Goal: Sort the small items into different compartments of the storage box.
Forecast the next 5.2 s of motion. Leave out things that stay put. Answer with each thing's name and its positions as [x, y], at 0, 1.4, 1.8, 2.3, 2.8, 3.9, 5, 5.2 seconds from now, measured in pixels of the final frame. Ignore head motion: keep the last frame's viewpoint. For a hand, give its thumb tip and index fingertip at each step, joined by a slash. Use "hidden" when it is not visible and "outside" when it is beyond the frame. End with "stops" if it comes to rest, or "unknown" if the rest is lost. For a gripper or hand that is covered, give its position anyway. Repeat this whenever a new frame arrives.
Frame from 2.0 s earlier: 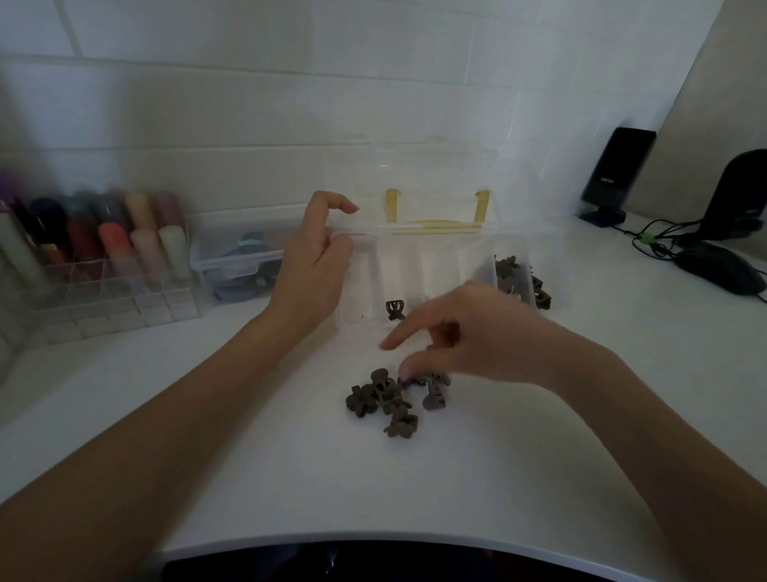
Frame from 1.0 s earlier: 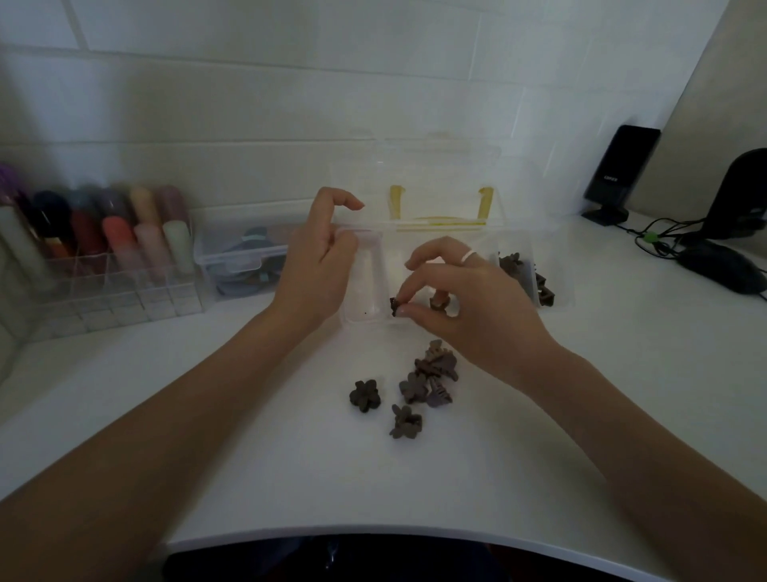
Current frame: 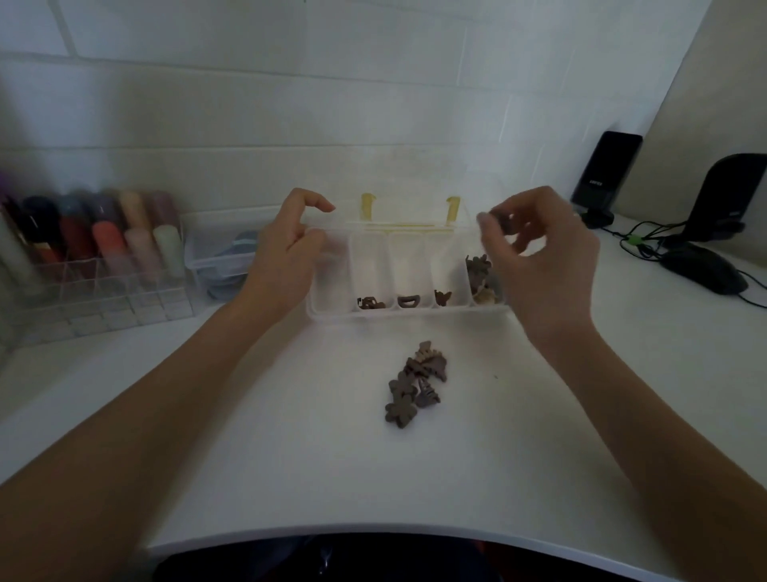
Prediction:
clear storage box with yellow handle: [419, 266] [423, 270] [423, 271] [415, 271] [415, 274] [445, 275] stops
dark brown flower hair clip: [503, 223] [478, 256] [478, 256] hidden hidden hidden hidden hidden
small tan claw clip: [424, 350] [413, 349] [406, 352] [463, 247] [456, 272] [355, 322] stops
small taupe claw clip: [435, 366] [435, 366] [435, 366] [435, 366] [435, 366] [435, 366] [442, 375] [417, 377]
left hand: [312, 237]/[330, 210] [311, 239]/[331, 214] [311, 238]/[332, 213] [304, 235]/[328, 204] [301, 238]/[324, 195] [334, 243]/[352, 212] [326, 240]/[344, 212] [327, 241]/[346, 212]
right hand: [483, 214]/[495, 219] [423, 366]/[399, 344] [409, 357]/[398, 348] [452, 251]/[435, 237] [443, 274]/[435, 258] [387, 303]/[370, 292] [416, 362]/[437, 358] [400, 356]/[398, 358]

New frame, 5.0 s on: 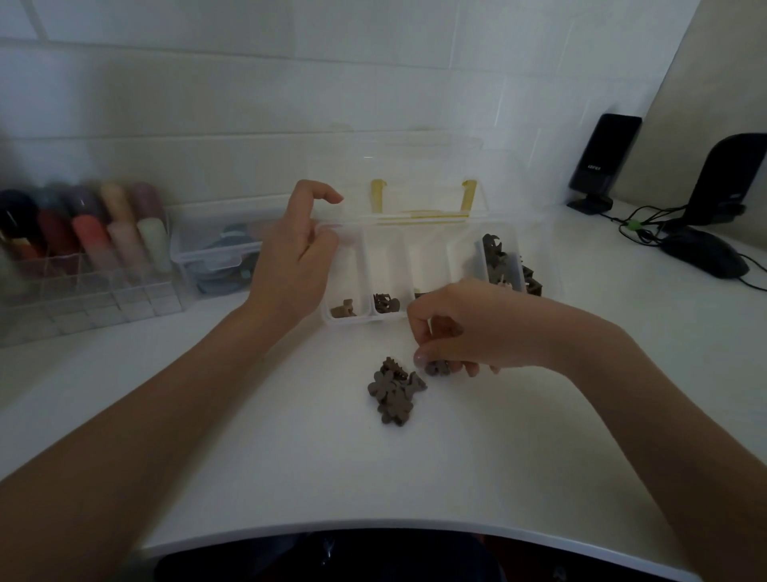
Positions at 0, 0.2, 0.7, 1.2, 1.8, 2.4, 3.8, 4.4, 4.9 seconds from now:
clear storage box with yellow handle: [434, 264] [434, 265] [446, 266] [444, 267] [440, 266] [439, 265] [440, 266] [439, 265] [456, 271]
small taupe claw clip: [437, 366] [411, 369] [361, 289] [346, 302] [346, 302] [346, 302] hidden hidden hidden
small brown claw clip: [391, 366] [391, 366] [391, 366] [391, 366] [388, 371] [373, 312] [346, 302] [346, 302] hidden
small gray-brown claw clip: [416, 383] [416, 383] [416, 383] [416, 383] [416, 383] [416, 383] [400, 385] [393, 267] [362, 297]
left hand: [316, 230]/[335, 201] [318, 230]/[336, 201] [333, 237]/[349, 208] [330, 237]/[346, 208] [326, 235]/[343, 208] [327, 233]/[344, 207] [328, 233]/[342, 208] [329, 234]/[344, 209] [345, 237]/[361, 212]
right hand: [412, 354]/[432, 349] [394, 347]/[392, 350] [363, 283]/[380, 288] [374, 333]/[380, 332] [387, 365]/[382, 365] [376, 306]/[375, 303] [395, 405]/[400, 379] [390, 277]/[377, 265] [372, 285]/[371, 285]

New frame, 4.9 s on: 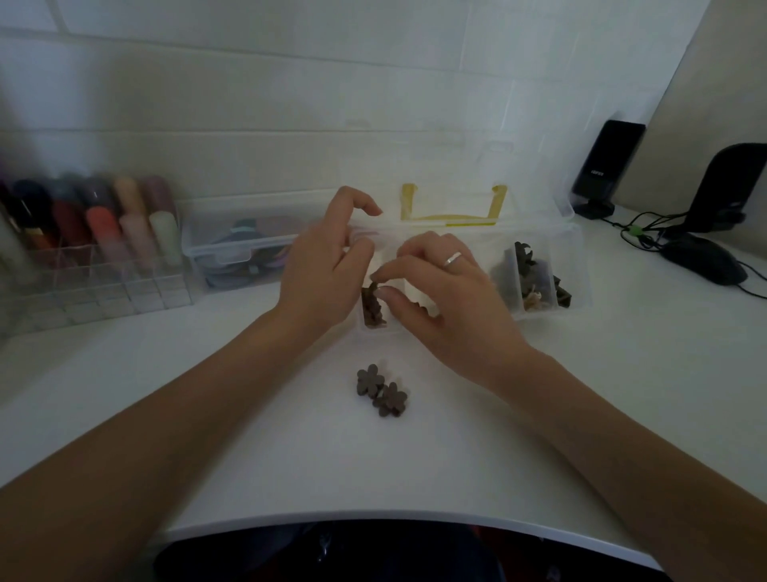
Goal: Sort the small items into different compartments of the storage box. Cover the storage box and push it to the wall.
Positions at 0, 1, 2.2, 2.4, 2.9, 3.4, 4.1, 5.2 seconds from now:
clear storage box with yellow handle: [464, 270] [441, 264] [426, 259] [426, 258] [425, 258] [424, 258] [427, 268] [441, 276]
small gray-brown claw clip: [372, 294] [355, 294] hidden hidden hidden hidden hidden hidden
brown flower hair clip: [391, 400] [396, 383] [486, 255] [486, 255] [486, 255] hidden hidden hidden
taupe flower hair clip: [370, 380] [370, 380] [370, 380] [367, 370] [506, 211] [481, 241] hidden hidden
left hand: [356, 235]/[372, 210] [340, 235]/[354, 210] [328, 229]/[344, 212] [319, 231]/[344, 216] [323, 232]/[344, 217] [318, 233]/[342, 217] [334, 239]/[306, 170] [364, 241]/[369, 204]
right hand: [382, 282]/[380, 282] [343, 407]/[341, 372] [347, 366]/[350, 324] [339, 380]/[348, 366] [492, 219]/[508, 209] [488, 227]/[477, 229] [540, 210]/[500, 230] [533, 237]/[525, 219]

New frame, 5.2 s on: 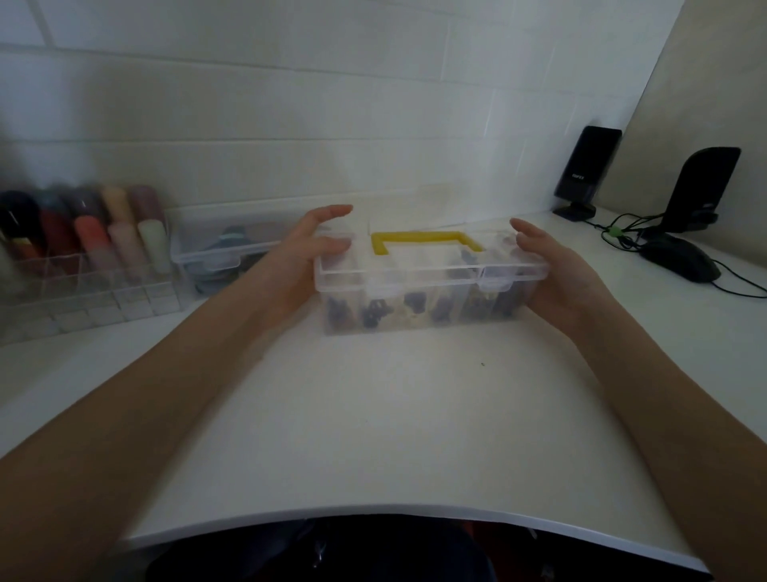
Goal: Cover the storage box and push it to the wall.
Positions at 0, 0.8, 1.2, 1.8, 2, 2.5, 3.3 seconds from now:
clear storage box with yellow handle: [427, 278] [428, 278] [429, 277] [444, 270] [452, 260] [445, 231] [403, 219]
left hand: [351, 245]/[356, 210] [387, 278]/[379, 238] [380, 294]/[373, 232] [411, 285]/[387, 233] [434, 283]/[399, 237] [435, 245]/[411, 197] [371, 266]/[341, 179]
right hand: [514, 239]/[507, 222] [491, 259]/[499, 239] [479, 290]/[505, 244] [492, 271]/[512, 242] [532, 238]/[531, 237] [519, 213]/[514, 209] [470, 192]/[470, 201]

